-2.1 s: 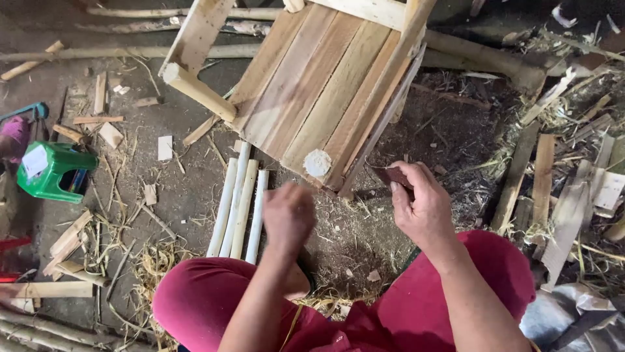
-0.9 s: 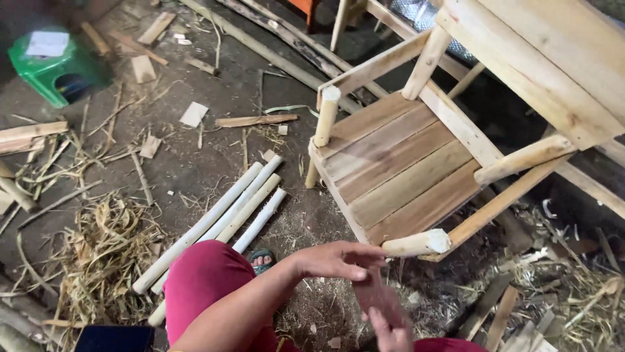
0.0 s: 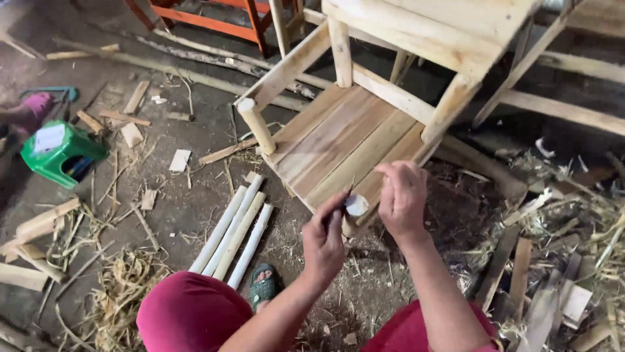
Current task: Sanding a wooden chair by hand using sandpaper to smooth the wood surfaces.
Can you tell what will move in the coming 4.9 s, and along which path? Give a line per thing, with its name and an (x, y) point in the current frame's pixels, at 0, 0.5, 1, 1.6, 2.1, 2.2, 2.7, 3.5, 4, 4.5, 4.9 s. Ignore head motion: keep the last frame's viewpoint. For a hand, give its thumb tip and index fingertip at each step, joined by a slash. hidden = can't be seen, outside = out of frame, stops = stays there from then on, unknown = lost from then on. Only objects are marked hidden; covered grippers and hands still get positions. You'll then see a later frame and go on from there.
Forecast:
wooden armchair: (363, 117) (357, 116) (355, 120) (352, 126) (349, 125) (351, 124) (353, 123) (359, 121) (363, 144) (370, 137) (364, 148)
brown sandpaper piece: (337, 207) (310, 226) (337, 237) (334, 232) (331, 226) (333, 233) (334, 222) (242, 144) (277, 210) (283, 77) (322, 158)
left hand: (339, 214)/(345, 195) (304, 240)/(307, 224) (352, 257)/(331, 217) (351, 243)/(329, 210) (331, 237)/(324, 184) (343, 261)/(326, 192) (332, 221)/(346, 217) (232, 131)/(253, 145) (269, 231)/(280, 218) (271, 96)/(277, 65) (241, 62)/(246, 46)
right hand: (388, 176)/(374, 169) (386, 175)/(374, 173) (377, 184)/(367, 177) (378, 184)/(369, 179) (377, 190)/(366, 183) (378, 188)/(367, 185) (379, 189)/(368, 183) (380, 180)/(369, 176) (500, 181)/(491, 168) (505, 174)/(499, 165) (499, 181)/(494, 168)

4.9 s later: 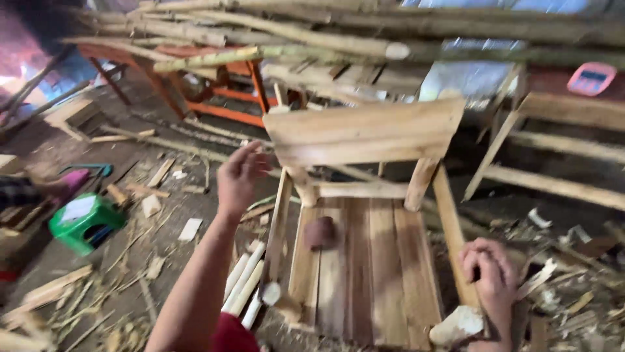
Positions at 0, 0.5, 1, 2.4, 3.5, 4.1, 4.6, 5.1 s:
wooden armchair: (363, 217) (350, 197) (337, 202) (365, 206) (360, 190) (352, 197) (364, 205) (355, 202)
brown sandpaper piece: (319, 233) (321, 215) (177, 151) (282, 146) (320, 128) (272, 81) (454, 79) (238, 103)
left hand: (254, 157)/(259, 144) (318, 229)/(316, 210) (203, 163)/(200, 151) (283, 157)/(290, 143) (313, 162)/(342, 141) (283, 115)/(290, 85) (450, 108)/(480, 80) (239, 119)/(242, 119)
right hand: (481, 257)/(475, 245) (481, 246)/(475, 236) (477, 247)/(466, 233) (479, 245)/(466, 238) (487, 244)/(478, 237) (484, 254)/(474, 242) (486, 252)/(474, 241) (475, 250)/(468, 239)

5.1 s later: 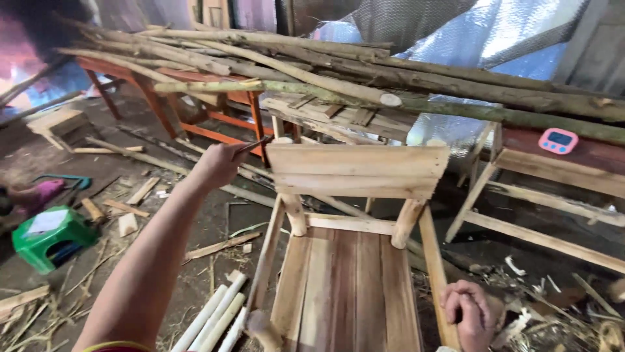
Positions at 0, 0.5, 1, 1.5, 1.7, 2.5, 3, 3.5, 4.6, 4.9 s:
wooden armchair: (350, 244) (347, 248) (353, 246) (327, 242) (327, 242) (332, 235) (336, 233) (329, 230) (347, 235) (339, 240)
brown sandpaper piece: (252, 147) (401, 166) (242, 191) (259, 272) (286, 326) (284, 173) (320, 194) (314, 222) (336, 226) (289, 338)
left hand: (244, 156)/(246, 156) (376, 190)/(415, 181) (246, 193)/(258, 189) (247, 290)/(252, 280) (274, 327)/(279, 331) (257, 249)/(267, 234) (259, 250)/(272, 238) (260, 244)/(269, 238) (278, 266)/(274, 244) (270, 259)/(280, 231)
right hand: (462, 299)/(455, 288) (469, 301)/(458, 292) (468, 300)/(460, 289) (541, 332)/(558, 344) (422, 290)/(410, 298) (272, 185)/(263, 175) (314, 211)/(315, 197) (312, 234)/(312, 226) (328, 227)/(337, 227) (291, 337)/outside

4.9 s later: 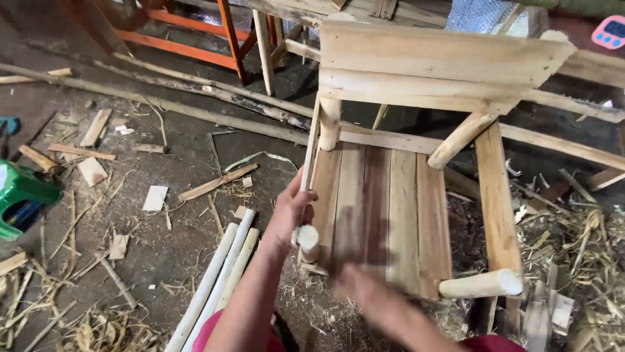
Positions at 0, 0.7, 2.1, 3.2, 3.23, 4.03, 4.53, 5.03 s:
wooden armchair: (389, 166) (383, 163) (394, 157) (397, 156) (398, 156) (387, 167) (383, 171) (383, 172)
brown sandpaper piece: (342, 274) (367, 267) (384, 163) (401, 247) (397, 234) (336, 238) (312, 279) (354, 274)
left hand: (312, 199)/(310, 163) (309, 184)/(304, 164) (383, 183)/(394, 155) (382, 264)/(419, 252) (390, 252)/(419, 238) (340, 259)/(343, 240) (316, 290)/(319, 282) (354, 278)/(358, 282)
right hand: (344, 272)/(342, 295) (371, 288)/(353, 273) (520, 223)/(524, 194) (492, 223)/(487, 204) (496, 222)/(487, 205) (484, 218)/(477, 205) stops

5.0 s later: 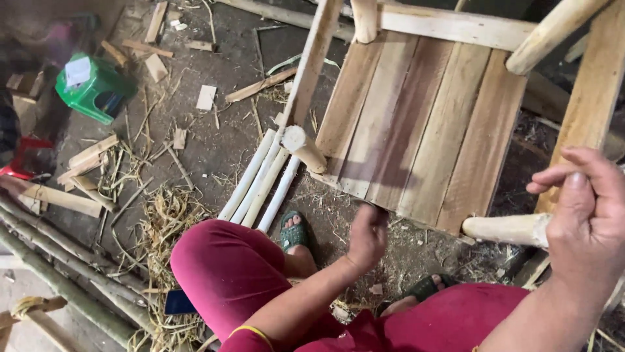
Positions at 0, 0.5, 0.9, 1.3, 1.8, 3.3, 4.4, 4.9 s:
wooden armchair: (430, 88) (430, 74) (440, 52) (438, 83) (441, 50) (436, 63) (424, 57) (423, 71)
brown sandpaper piece: (376, 213) (280, 169) (323, 103) (337, 47) (300, 133) hidden (621, 9) (506, 228)
left hand: (376, 218)/(379, 222) (282, 181)/(288, 176) (325, 102)/(331, 117) (343, 38)/(358, 28) (286, 109)/(301, 114) (362, 224)/(370, 195) outside (502, 242)/(537, 224)
right hand: (573, 175)/(571, 151) (568, 178)/(564, 153) (572, 192)/(573, 162) (576, 218)/(569, 200) (560, 180)/(557, 154) (542, 183)/(537, 160) (592, 190)/(621, 155) outside

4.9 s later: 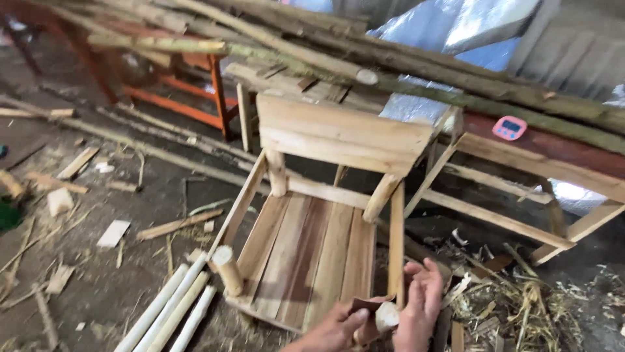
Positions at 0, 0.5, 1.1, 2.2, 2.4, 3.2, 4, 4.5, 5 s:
wooden armchair: (317, 215) (314, 215) (331, 211) (332, 214) (334, 215) (337, 214) (337, 214) (337, 214) (316, 220)
brown sandpaper piece: (365, 306) (372, 294) (386, 233) (381, 301) outside (359, 305) (311, 313) outside outside
left hand: (364, 315)/(381, 303) (370, 302)/(385, 285) (384, 219)/(392, 228) (365, 325)/(381, 306) outside (352, 328)/(363, 307) (305, 322)/(311, 311) outside outside/(315, 323)
right hand: (416, 284)/(422, 263) (416, 287)/(425, 268) (401, 280)/(413, 259) (408, 278)/(423, 255) (412, 273)/(424, 254) (421, 276)/(431, 256) (398, 332)/(396, 317) outside outside

